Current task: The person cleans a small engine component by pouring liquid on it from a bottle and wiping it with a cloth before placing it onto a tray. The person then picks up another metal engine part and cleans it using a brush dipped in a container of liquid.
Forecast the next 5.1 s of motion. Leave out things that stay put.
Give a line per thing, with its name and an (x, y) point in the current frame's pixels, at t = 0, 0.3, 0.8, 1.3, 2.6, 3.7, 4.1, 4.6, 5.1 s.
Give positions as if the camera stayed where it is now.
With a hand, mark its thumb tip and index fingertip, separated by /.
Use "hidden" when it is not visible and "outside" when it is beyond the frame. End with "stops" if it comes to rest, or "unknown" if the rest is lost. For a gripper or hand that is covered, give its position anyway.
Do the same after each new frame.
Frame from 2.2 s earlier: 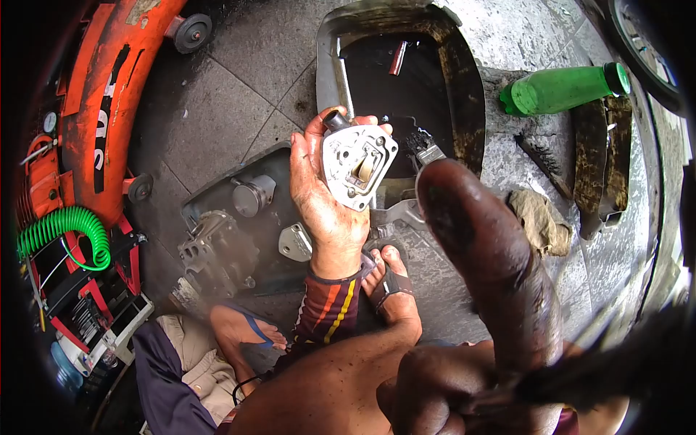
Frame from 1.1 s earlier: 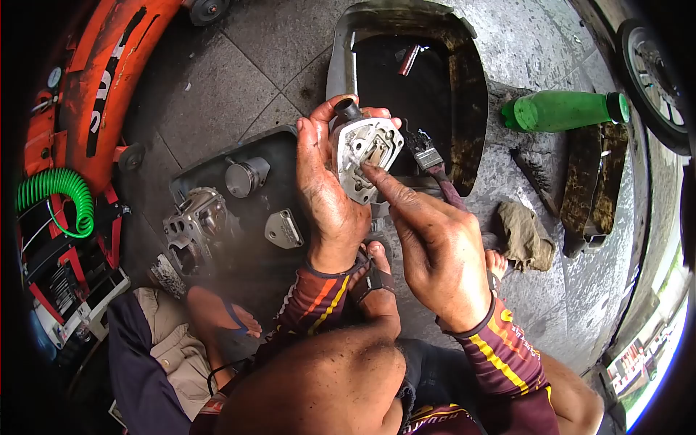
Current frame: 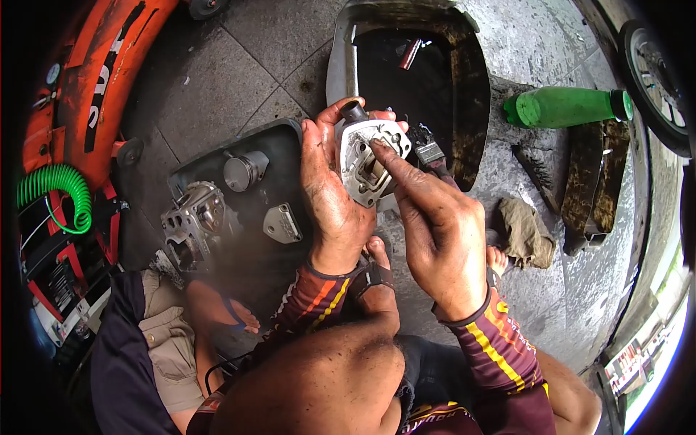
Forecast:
small silver engine cover with pipe: (371, 159) (371, 157) (366, 157) (377, 159) (375, 162) (377, 170) (378, 172) (376, 169) (377, 165)
thin metal scraper blade: hidden hidden hidden hidden (352, 170) (362, 179) hidden hidden hidden
left hand: (294, 123)/(354, 101) (303, 121)/(360, 101) (293, 122)/(354, 103) (305, 118)/(364, 99) (303, 114)/(381, 103) (296, 98)/(404, 125) (313, 98)/(411, 137) (306, 98)/(405, 132) (305, 98)/(402, 131)
right hand: (403, 209)/(381, 152) (400, 221)/(373, 167) (409, 216)/(381, 170) (403, 207)/(386, 149) (404, 219)/(373, 172) (411, 226)/(380, 183) (425, 211)/(393, 178) (420, 210)/(389, 175) (413, 211)/(385, 173)

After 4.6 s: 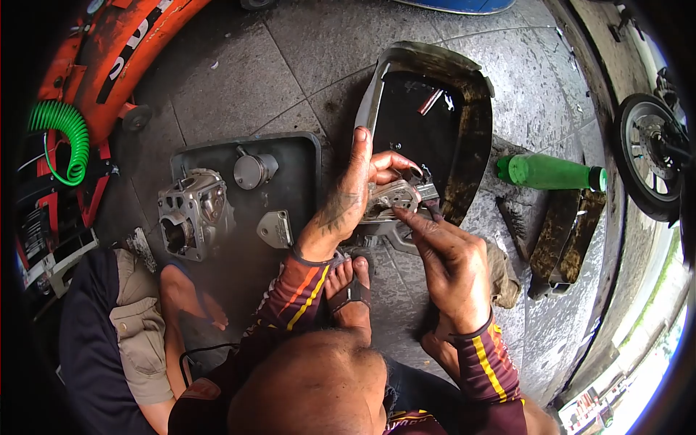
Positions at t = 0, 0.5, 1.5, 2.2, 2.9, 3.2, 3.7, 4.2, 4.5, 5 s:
left hand: (349, 125)/(417, 173) (347, 124)/(415, 171) (330, 124)/(403, 148) (331, 124)/(409, 150) (341, 130)/(411, 161) (340, 129)/(416, 162) (337, 130)/(418, 160) (340, 132)/(417, 167) (339, 131)/(418, 165) (332, 129)/(413, 161)
right hand: (421, 239)/(405, 207) (416, 239)/(402, 205) (400, 251)/(386, 206) (406, 242)/(392, 199) (408, 240)/(389, 206) (410, 246)/(396, 204) (411, 249)/(398, 206) (418, 245)/(397, 209) (418, 246)/(401, 208) (406, 255)/(393, 209)

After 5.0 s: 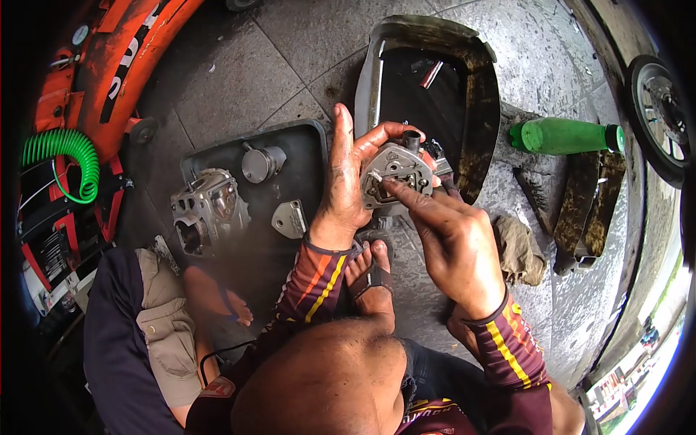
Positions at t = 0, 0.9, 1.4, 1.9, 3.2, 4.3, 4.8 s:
small silver engine cover with pipe: (396, 174) (384, 161) (394, 159) (408, 166) (407, 173) (404, 169) (395, 166)
thin metal scraper blade: (377, 177) (406, 181) (398, 181) hidden hidden hidden hidden
left hand: (326, 110)/(416, 134) (301, 131)/(375, 112) (321, 143)/(383, 118) (336, 143)/(402, 125) (320, 144)/(398, 123) (325, 151)/(397, 124) (327, 154)/(385, 127)
right hand: (417, 233)/(397, 184) (429, 204)/(411, 171) (408, 197)/(411, 187) (405, 199)/(415, 205) (412, 199)/(409, 216) (403, 203)/(415, 211) (401, 202)/(409, 208)

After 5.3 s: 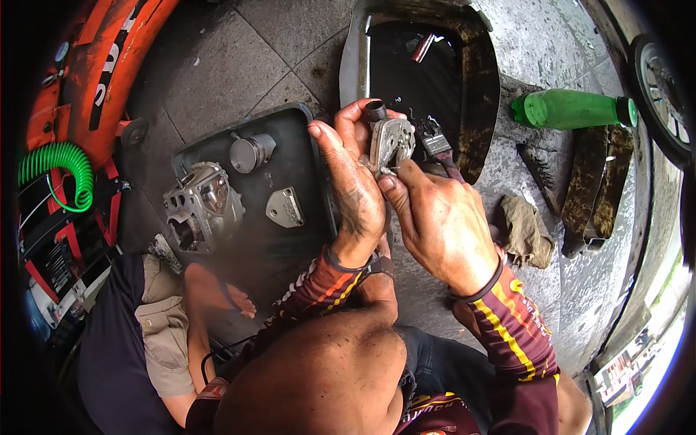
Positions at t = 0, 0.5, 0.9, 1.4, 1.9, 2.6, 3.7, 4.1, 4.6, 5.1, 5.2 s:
small silver engine cover with pipe: (389, 145) (391, 157) (389, 159) (384, 161) (376, 161) stops
thin metal scraper blade: (389, 171) (408, 150) (402, 153) (404, 154) (424, 139) (420, 145) (379, 147) (382, 149) (386, 143) (392, 142) (391, 148)
left hand: (299, 129)/(376, 103) (298, 125)/(380, 103) (299, 123)/(380, 103) (294, 126)/(375, 105) (279, 127)/(365, 102) (282, 124)/(363, 102) (280, 132)/(362, 101) (287, 130)/(368, 103) (286, 132)/(367, 104) stops
right hand: (393, 181)/(405, 186) (421, 153)/(437, 142) (420, 158)/(432, 149) (415, 166)/(426, 159) (436, 154)/(447, 151) (436, 155)/(449, 155) (397, 159)/(409, 150) (394, 165)/(405, 153) (402, 159)/(416, 156) (407, 159)/(421, 153) (406, 163)/(420, 156)

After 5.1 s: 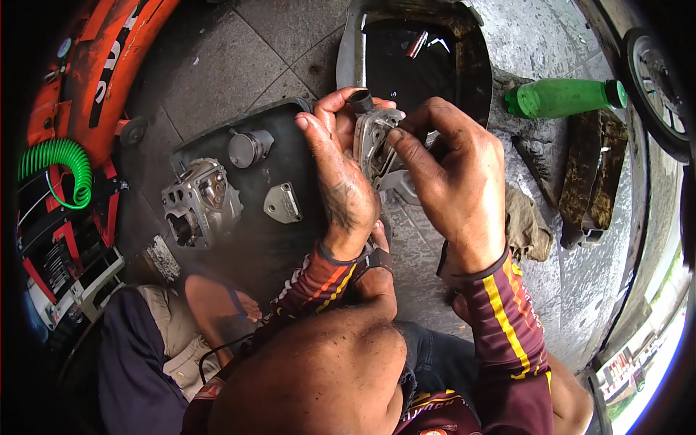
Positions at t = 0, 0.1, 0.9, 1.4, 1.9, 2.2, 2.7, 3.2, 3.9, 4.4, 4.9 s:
small silver engine cover with pipe: (374, 142) (374, 143) (372, 140) (371, 142) (373, 148) (377, 139) (372, 142) (362, 143) (356, 154) (339, 119) (363, 110)
thin metal scraper blade: (387, 126) (386, 131) (377, 140) (399, 169) (385, 151) (394, 181) (399, 173) (392, 175) (397, 160) (451, 172) (500, 161)
left hand: (282, 122)/(358, 90) (285, 121)/(359, 90) (275, 117)/(356, 85) (270, 114)/(364, 94) (263, 122)/(362, 91) (281, 107)/(371, 94) (285, 106)/(374, 98) (263, 123)/(348, 91) (234, 225)/(309, 102) (272, 108)/(334, 68) (370, 100)/(311, 63)
right hand: (403, 141)/(416, 136) (402, 145)/(415, 138) (395, 150)/(406, 140) (389, 162)/(400, 157) (398, 157)/(411, 152) (383, 180)/(392, 172) (389, 177)/(396, 166) (396, 186)/(397, 172) (413, 167)/(421, 164) (450, 181)/(456, 180) (500, 163)/(502, 168)

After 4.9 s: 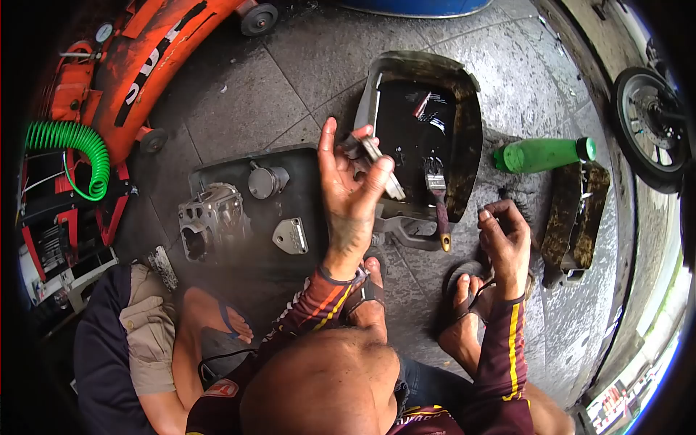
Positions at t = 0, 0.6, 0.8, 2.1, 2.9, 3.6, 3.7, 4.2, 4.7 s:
small silver engine cover with pipe: (376, 166) (394, 165) (401, 164) (408, 158) (411, 166) stops
green plastic bottle: (544, 154) (544, 154) (544, 154) (514, 197) (513, 196) (515, 205) (515, 205) (515, 206) hidden
thin metal scraper blade: (484, 211) (486, 231) (477, 232) (466, 248) stops
left hand: (383, 160)/(338, 121) (418, 174)/(344, 115) (420, 173)/(357, 115) (369, 121)/(418, 125) (374, 123)/(429, 134) (384, 126)/(429, 135) (382, 125)/(428, 134) (387, 126)/(427, 134) (388, 131)/(406, 124)
right hand: (482, 213)/(484, 216) (484, 234)/(487, 234) (481, 236)/(483, 231) (539, 237)/(554, 186) (548, 240)/(559, 189) (549, 245)/(561, 197) stops

